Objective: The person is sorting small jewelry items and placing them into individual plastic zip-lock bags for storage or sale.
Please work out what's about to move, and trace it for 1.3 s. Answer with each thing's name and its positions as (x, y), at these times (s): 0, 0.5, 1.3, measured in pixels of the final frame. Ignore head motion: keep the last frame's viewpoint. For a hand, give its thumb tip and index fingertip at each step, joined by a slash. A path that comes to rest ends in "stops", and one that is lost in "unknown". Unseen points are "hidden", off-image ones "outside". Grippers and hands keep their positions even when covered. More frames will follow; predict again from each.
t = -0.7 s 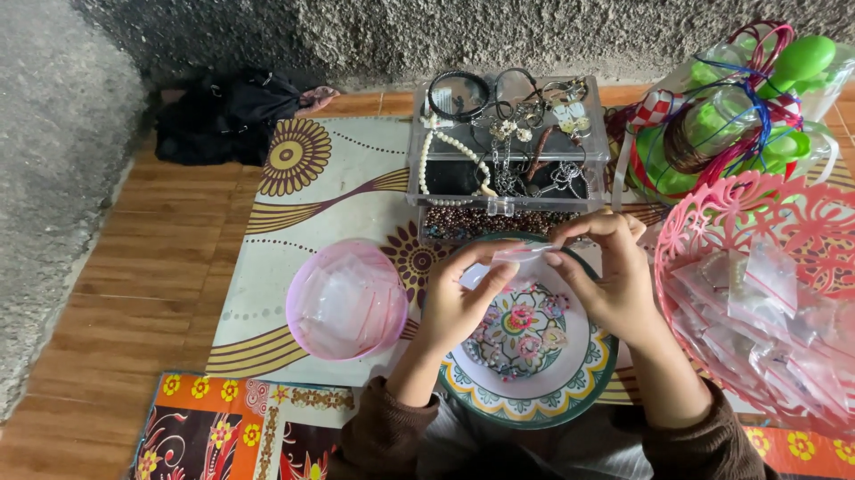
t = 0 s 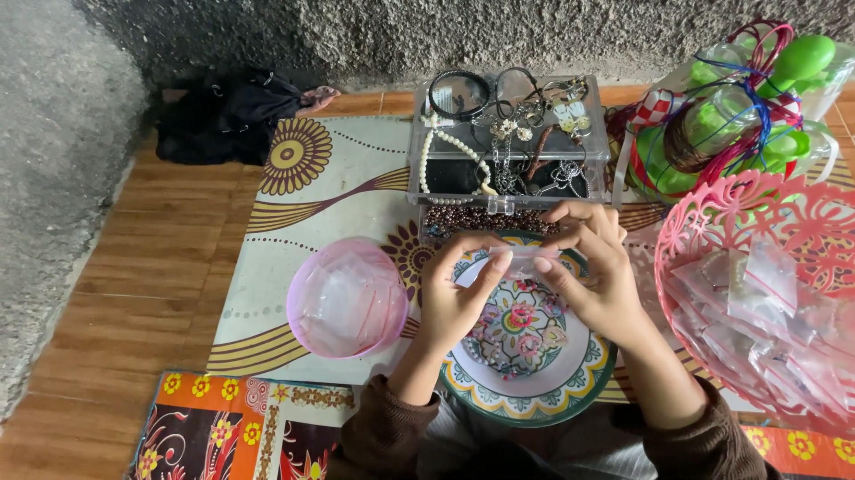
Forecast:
left hand: (506, 254)/(508, 247) (503, 253)/(503, 248) (525, 264)/(516, 268)

